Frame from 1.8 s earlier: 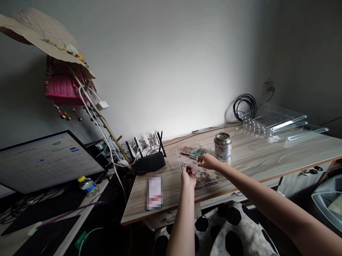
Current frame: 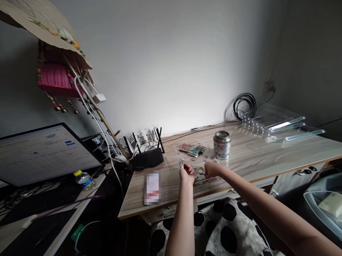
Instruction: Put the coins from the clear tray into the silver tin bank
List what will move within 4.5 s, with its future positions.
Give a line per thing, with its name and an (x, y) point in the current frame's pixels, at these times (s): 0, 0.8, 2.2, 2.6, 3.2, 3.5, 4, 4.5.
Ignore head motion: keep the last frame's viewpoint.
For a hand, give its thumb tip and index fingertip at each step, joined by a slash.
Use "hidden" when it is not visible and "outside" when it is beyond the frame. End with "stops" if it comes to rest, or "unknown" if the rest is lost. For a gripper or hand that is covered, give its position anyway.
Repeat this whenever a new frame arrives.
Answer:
small coin: hidden hidden hidden hidden hidden (195, 159) (214, 135) (220, 134)
left hand: (185, 163)/(186, 166) (186, 163)/(186, 164) (185, 163)/(186, 163) (185, 163)/(186, 165) (186, 164)/(186, 164) (188, 163)/(189, 163) (190, 162)/(191, 162) (191, 161)/(193, 160)
right hand: (208, 179)/(207, 176) (205, 179)/(201, 174) (195, 162)/(195, 162) unknown

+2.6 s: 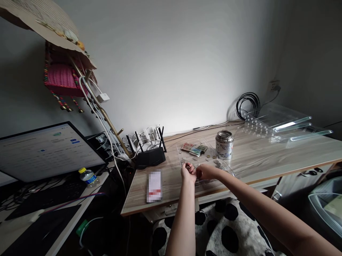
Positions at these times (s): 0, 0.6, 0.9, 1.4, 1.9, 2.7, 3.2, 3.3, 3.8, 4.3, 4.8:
handful of coins: (189, 169) (190, 168) (191, 168) (191, 168) (192, 168) (193, 168) (190, 167) (190, 167) (194, 168) (196, 167) (198, 166)
small coin: hidden hidden (197, 158) (216, 135) (222, 133) (223, 131) (223, 133) (220, 134) hidden hidden hidden
left hand: (187, 162)/(188, 164) (187, 163)/(187, 163) (190, 162)/(190, 161) (191, 161)/(193, 161) (193, 160)/(195, 158) (192, 163)/(194, 161) (190, 162)/(189, 160) (191, 163)/(190, 160) (192, 159)/(192, 159) (195, 161)/(195, 160) (198, 161)/(199, 161)

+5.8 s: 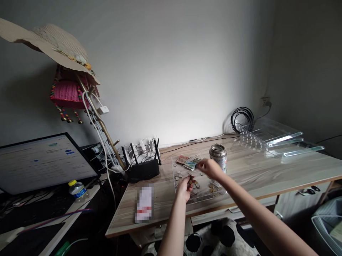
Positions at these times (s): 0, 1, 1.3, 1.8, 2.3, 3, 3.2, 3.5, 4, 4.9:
small coin: hidden hidden hidden (189, 176) (217, 147) hidden hidden hidden hidden hidden
small coin: hidden hidden hidden hidden hidden hidden hidden (190, 179) (216, 148) hidden
left hand: (190, 176)/(192, 177) (184, 175)/(190, 176) (183, 176)/(190, 176) (189, 174)/(193, 180) (187, 178)/(189, 178) (188, 178)/(188, 176) (189, 177)/(188, 176) (190, 178)/(189, 177) (186, 178)/(188, 176) (191, 180)/(191, 177)
right hand: (201, 163)/(200, 164) (217, 148)/(215, 147) (217, 147)/(214, 145) (191, 177)/(189, 178) (219, 147)/(217, 146) (218, 149)/(215, 145) (199, 172)/(195, 169) (192, 178)/(191, 179) (218, 147)/(217, 147) (193, 182)/(190, 182)

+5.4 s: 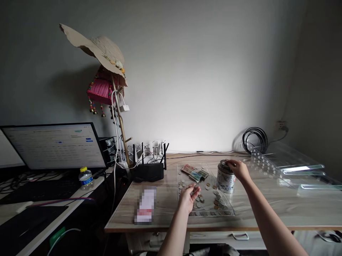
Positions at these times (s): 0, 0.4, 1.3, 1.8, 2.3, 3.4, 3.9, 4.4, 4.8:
handful of coins: (193, 193) (193, 193) (192, 193) (193, 193) (193, 194) (194, 194) (193, 194) (192, 193) (187, 189)
small coin: hidden hidden hidden (200, 186) (226, 164) (228, 163) (227, 164) hidden hidden
small coin: hidden hidden hidden hidden hidden hidden hidden (196, 192) (226, 162)
left hand: (194, 187)/(195, 185) (195, 188)/(196, 185) (192, 186)/(193, 186) (194, 188)/(196, 187) (194, 192)/(194, 187) (195, 188)/(196, 186) (194, 187)/(196, 186) (193, 187)/(195, 186) (185, 184)/(187, 181)
right hand: (230, 163)/(228, 162) (226, 163)/(226, 164) (197, 187)/(195, 187) (203, 184)/(201, 185) (227, 163)/(225, 163) (227, 164)/(228, 164) (227, 164)/(228, 164) (198, 193)/(196, 195) (227, 162)/(226, 162)

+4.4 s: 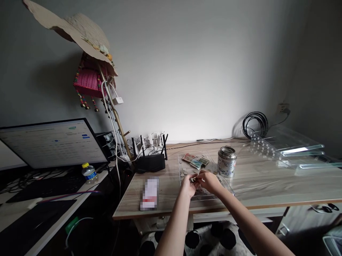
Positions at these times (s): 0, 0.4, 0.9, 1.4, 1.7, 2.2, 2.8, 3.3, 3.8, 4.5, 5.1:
handful of coins: (193, 180) (188, 176) (187, 164) (196, 160) (193, 157) (198, 162) (198, 164) (195, 161) hidden hidden hidden
small coin: (197, 178) (226, 148) hidden hidden hidden hidden hidden hidden hidden hidden hidden
left hand: (193, 175)/(196, 173) (186, 172)/(187, 169) (189, 161)/(189, 155) (200, 155)/(201, 154) (196, 152)/(199, 153) (200, 157)/(203, 158) (200, 156)/(203, 159) (197, 157)/(199, 158) (195, 151)/(203, 157) (193, 158)/(196, 158) (189, 155)/(191, 155)
right hand: (199, 180)/(196, 181) (227, 148)/(226, 149) (221, 148)/(219, 147) (201, 157)/(201, 157) (219, 142)/(217, 144) (225, 144)/(223, 145) (204, 157)/(203, 158) (229, 145)/(228, 147) (201, 160)/(199, 160) (228, 146)/(225, 146) (201, 178)/(193, 168)

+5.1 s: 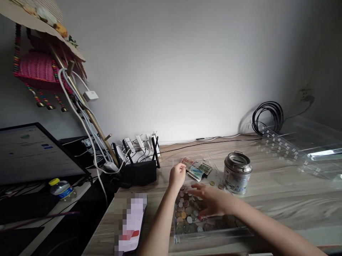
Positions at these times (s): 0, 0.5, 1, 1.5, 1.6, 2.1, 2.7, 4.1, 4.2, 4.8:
left hand: (184, 168)/(188, 168) (193, 174)/(195, 174) (198, 176)/(202, 184) (187, 167)/(185, 172) (183, 167)/(184, 169) (179, 166)/(183, 166) (181, 166)/(184, 166) (184, 169)/(186, 167) stops
right hand: (202, 213)/(190, 193) (213, 207)/(206, 205) (205, 200)/(203, 203) (221, 222)/(208, 203) (202, 215)/(193, 196) unknown

